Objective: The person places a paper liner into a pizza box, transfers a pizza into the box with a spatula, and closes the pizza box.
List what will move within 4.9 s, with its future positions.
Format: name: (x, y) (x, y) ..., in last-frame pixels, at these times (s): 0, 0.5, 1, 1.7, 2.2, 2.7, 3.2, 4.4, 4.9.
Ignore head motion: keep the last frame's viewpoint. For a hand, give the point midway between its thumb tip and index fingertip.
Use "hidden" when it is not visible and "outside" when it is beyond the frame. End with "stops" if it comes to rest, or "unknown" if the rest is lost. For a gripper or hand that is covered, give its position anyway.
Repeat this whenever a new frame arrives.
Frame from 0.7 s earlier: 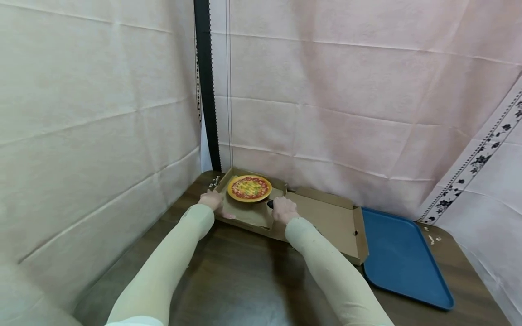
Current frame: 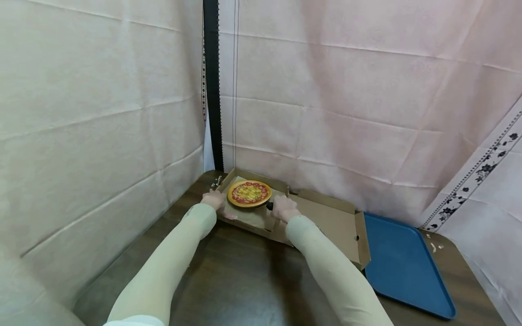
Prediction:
metal spatula with black handle: (268, 204) (272, 199) (276, 197) (279, 202) (283, 205) (279, 206) (281, 206) (305, 207) (323, 213)
right hand: (274, 212) (275, 203) (279, 198) (288, 200) (293, 203) (290, 206) (289, 208) (317, 216) (332, 224)

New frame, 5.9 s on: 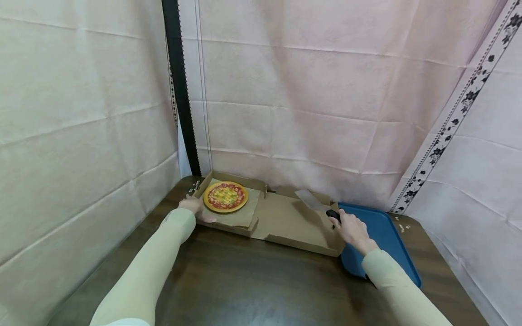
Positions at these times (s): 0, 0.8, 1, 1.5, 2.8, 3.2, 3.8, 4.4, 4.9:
metal spatula with black handle: (323, 210) (352, 214) (359, 215) (376, 226) (392, 242) (392, 244) (389, 243) (392, 248) (392, 248)
right hand: (332, 220) (359, 225) (366, 226) (386, 239) (403, 255) (403, 256) (396, 251) (336, 233) (339, 228)

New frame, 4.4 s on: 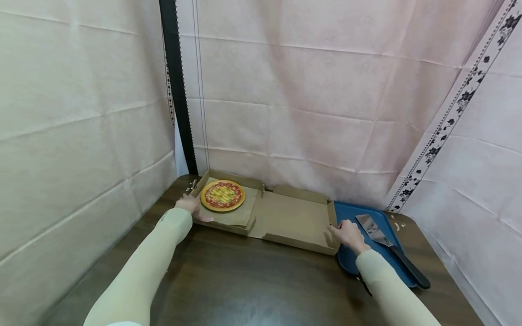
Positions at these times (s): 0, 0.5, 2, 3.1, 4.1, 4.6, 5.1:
pizza: (223, 196) (223, 196) (223, 196) (225, 197) (245, 205) (254, 209) (256, 210)
cardboard pizza box: (258, 212) (258, 211) (257, 203) (257, 202) (278, 209) (287, 212) (291, 210)
left hand: (199, 207) (200, 209) (203, 209) (207, 210) (229, 222) (240, 226) (238, 221)
right hand: (333, 232) (336, 227) (302, 165) (292, 157) (317, 164) (325, 165) (330, 165)

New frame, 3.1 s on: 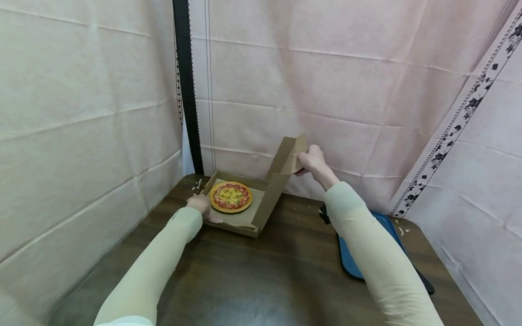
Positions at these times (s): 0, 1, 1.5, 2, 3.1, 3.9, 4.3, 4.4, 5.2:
pizza: (231, 197) (250, 205) (259, 209) (261, 210) (261, 210) (264, 216) stops
cardboard pizza box: (262, 203) (283, 211) (291, 214) (295, 211) stops
left hand: (212, 209) (234, 221) (245, 225) (243, 221) (233, 208) (240, 219) (241, 224) (243, 224) (245, 202)
right hand: (298, 159) (323, 167) (331, 168) (336, 167) (337, 166) (336, 163) (334, 157) (333, 156) (330, 155)

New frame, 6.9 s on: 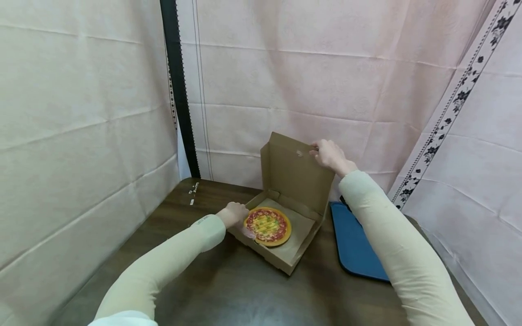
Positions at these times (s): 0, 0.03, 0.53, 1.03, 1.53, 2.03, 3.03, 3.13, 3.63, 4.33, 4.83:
cardboard pizza box: (286, 206) (286, 207) (283, 205) (284, 205) (285, 205) (286, 206) (288, 210) (288, 211) (286, 218) stops
left hand: (247, 229) (248, 229) (255, 236) (258, 212) (254, 152) (259, 153) (258, 158) (259, 161) (261, 183) (263, 208) (263, 217)
right hand: (309, 149) (308, 149) (301, 151) (304, 154) (306, 154) (331, 158) (327, 167) (325, 170) (317, 192) (312, 213) (311, 221)

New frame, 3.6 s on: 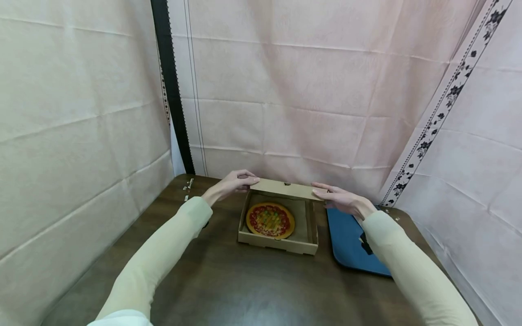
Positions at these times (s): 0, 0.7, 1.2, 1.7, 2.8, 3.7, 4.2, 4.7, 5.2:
left hand: (255, 179) (257, 204) (257, 212) (257, 216) (272, 200) unknown
right hand: (311, 188) (306, 208) (305, 216) (305, 219) (291, 205) unknown

